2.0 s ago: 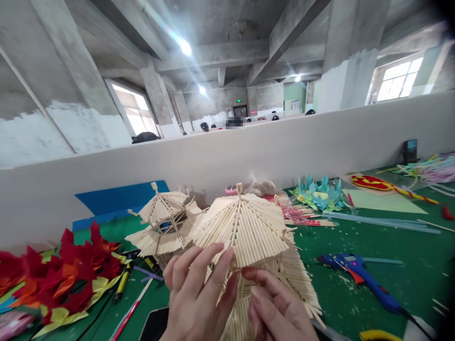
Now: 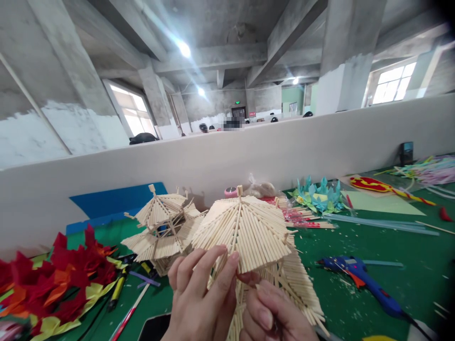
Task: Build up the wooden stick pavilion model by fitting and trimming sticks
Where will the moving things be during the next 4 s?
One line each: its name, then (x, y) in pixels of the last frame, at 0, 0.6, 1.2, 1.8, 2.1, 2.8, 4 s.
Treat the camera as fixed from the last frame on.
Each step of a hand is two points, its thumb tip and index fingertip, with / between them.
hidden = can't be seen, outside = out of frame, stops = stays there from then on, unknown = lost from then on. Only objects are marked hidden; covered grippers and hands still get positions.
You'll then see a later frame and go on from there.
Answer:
left hand: (226, 274)/(236, 259) (213, 277)/(236, 257) (215, 278)/(239, 257) (215, 277)/(238, 258) (213, 279)/(235, 255) (216, 280)/(238, 258) (226, 274)/(237, 258)

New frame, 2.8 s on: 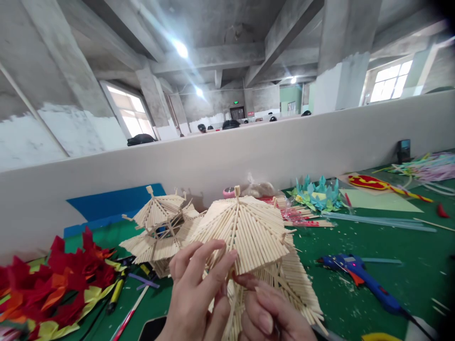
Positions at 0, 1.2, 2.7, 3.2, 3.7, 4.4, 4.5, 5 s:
left hand: (214, 281)/(236, 258) (224, 275)/(235, 259) (232, 267)/(238, 261) (226, 279)/(228, 263) (216, 268)/(229, 255) (216, 269)/(229, 256) (217, 269)/(230, 255) (219, 271)/(233, 258)

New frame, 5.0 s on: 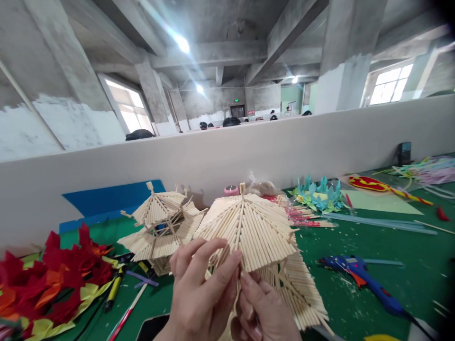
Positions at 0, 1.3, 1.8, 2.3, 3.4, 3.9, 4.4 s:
large wooden stick pavilion model: (251, 255) (252, 265) stops
short wooden stick piece: (239, 273) (237, 261) stops
left hand: (223, 271)/(238, 257) (213, 309)/(226, 296) unknown

